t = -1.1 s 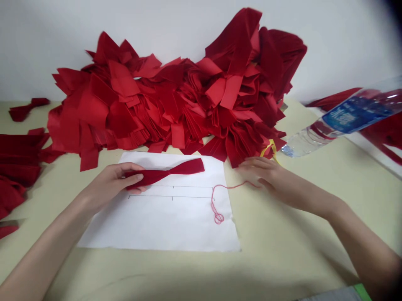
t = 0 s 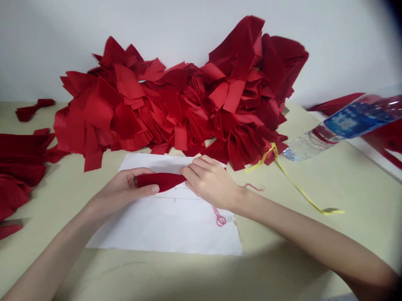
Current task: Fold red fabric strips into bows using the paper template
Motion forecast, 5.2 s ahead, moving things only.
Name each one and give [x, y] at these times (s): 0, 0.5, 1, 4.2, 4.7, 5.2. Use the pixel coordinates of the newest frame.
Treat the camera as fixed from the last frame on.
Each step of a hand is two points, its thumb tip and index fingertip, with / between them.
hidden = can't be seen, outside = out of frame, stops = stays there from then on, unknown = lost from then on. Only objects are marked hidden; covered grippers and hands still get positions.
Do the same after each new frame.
red fabric bow: [176, 180] [180, 201] [179, 225] outside stops
thin red string: [219, 217] [219, 217] [219, 217] [230, 217] [240, 218] [266, 218]
left hand: [161, 185]/[160, 181] [162, 191]/[160, 202] [157, 196]/[160, 197] unknown
right hand: [189, 175]/[187, 176] [191, 187]/[189, 189] [186, 201]/[181, 188] [231, 191]/[223, 190] [245, 192]/[241, 193] unknown

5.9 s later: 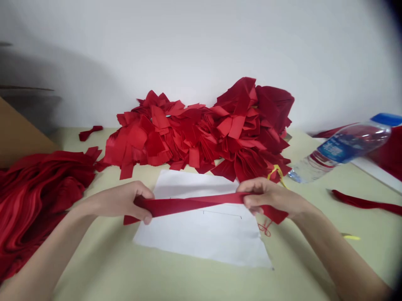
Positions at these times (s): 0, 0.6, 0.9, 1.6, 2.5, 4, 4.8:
red fabric strip: [198, 202] [198, 196] [201, 191] [204, 194] [204, 216] [199, 189] [201, 195]
left hand: [150, 219]/[145, 219] [138, 204]/[144, 198] [145, 193]/[140, 193] [208, 228]/[213, 221] [170, 195]/[170, 193] [168, 189]/[163, 187] [186, 200]/[183, 201]
right hand: [244, 202]/[243, 203] [260, 190]/[257, 186] unknown

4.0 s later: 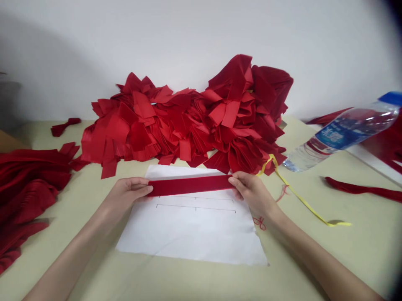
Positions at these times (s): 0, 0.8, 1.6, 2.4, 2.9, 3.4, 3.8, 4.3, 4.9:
red fabric strip: [190, 185] [192, 192] [189, 200] [198, 200] [200, 200] [202, 199] [202, 199] [202, 197] [192, 199]
left hand: [155, 187]/[150, 184] [174, 199]/[172, 200] unknown
right hand: [227, 177]/[237, 189] [210, 201]/[213, 194] [261, 184]/[254, 180] [203, 199]/[198, 193] [215, 189]/[209, 189] [266, 192]/[264, 192] [264, 190]/[263, 191] [256, 185]/[250, 187] [193, 194]/[192, 196]

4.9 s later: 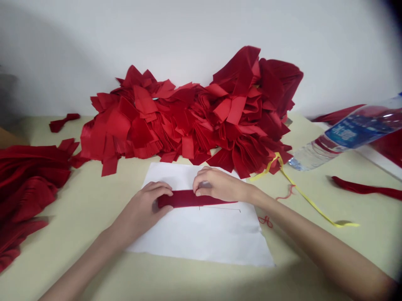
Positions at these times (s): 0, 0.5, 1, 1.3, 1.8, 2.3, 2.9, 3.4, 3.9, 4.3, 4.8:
red fabric strip: [196, 198] [195, 199] [197, 199] [203, 197] [202, 197] [202, 198] [198, 202] [197, 199] [199, 200] [199, 200] [198, 190]
left hand: [169, 203]/[175, 198] [169, 203]/[174, 198] [180, 201]/[184, 200] [198, 200]/[199, 210] [196, 202]/[198, 208] [193, 199]/[193, 212] [194, 193]/[195, 198] [194, 192]/[196, 198] [194, 193]/[198, 200] [194, 192]/[197, 200] [188, 178]/[191, 181]
right hand: [197, 193]/[196, 195] [194, 194]/[193, 195] [197, 188]/[194, 184] [226, 186]/[223, 189] [238, 201]/[237, 205] [211, 188]/[208, 193] [202, 194]/[199, 201] [203, 203]/[204, 209] [203, 194]/[201, 198] [204, 193]/[201, 194] [207, 187]/[203, 186]

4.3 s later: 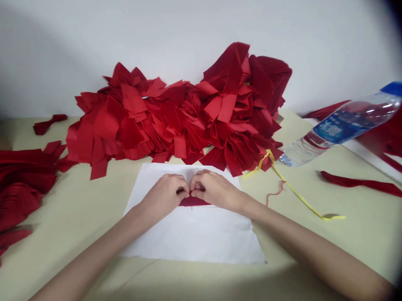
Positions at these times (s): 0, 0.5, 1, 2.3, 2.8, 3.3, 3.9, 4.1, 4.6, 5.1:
red fabric strip: [191, 200] [190, 189] [192, 189] [193, 190] [193, 191] [194, 171] [194, 202] stops
left hand: [185, 192]/[189, 200] [180, 178]/[183, 181] [174, 183]/[176, 183] [191, 183]/[192, 187] [190, 183]/[190, 188] [183, 177]/[190, 175] [189, 204]/[192, 212] [187, 198]/[189, 208] [187, 196]/[188, 202] [182, 195]/[183, 209]
right hand: [197, 192]/[193, 193] [199, 186]/[196, 186] [197, 185]/[194, 183] [197, 185]/[194, 186] [197, 187]/[195, 187] [202, 174]/[195, 175] [199, 206]/[198, 209] [200, 201]/[197, 203] [199, 198]/[199, 199] [200, 196]/[200, 202]

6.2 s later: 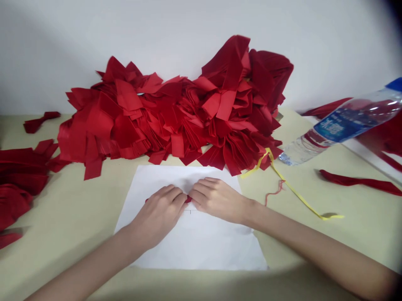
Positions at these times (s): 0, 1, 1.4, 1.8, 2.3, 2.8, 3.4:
red fabric strip: [188, 199] [190, 210] [190, 211] [191, 212] [189, 212] [188, 210] [188, 207]
left hand: [185, 202]/[184, 206] [179, 214]/[183, 213] [178, 217]/[182, 219] [177, 221]/[179, 228] [175, 216]/[180, 224] [184, 213]/[181, 222] [181, 205]/[181, 215]
right hand: [193, 199]/[198, 200] [202, 204]/[203, 210] [202, 208]/[203, 212] [196, 214]/[201, 216] [197, 209]/[198, 214] [193, 207]/[199, 209] [191, 204]/[195, 207]

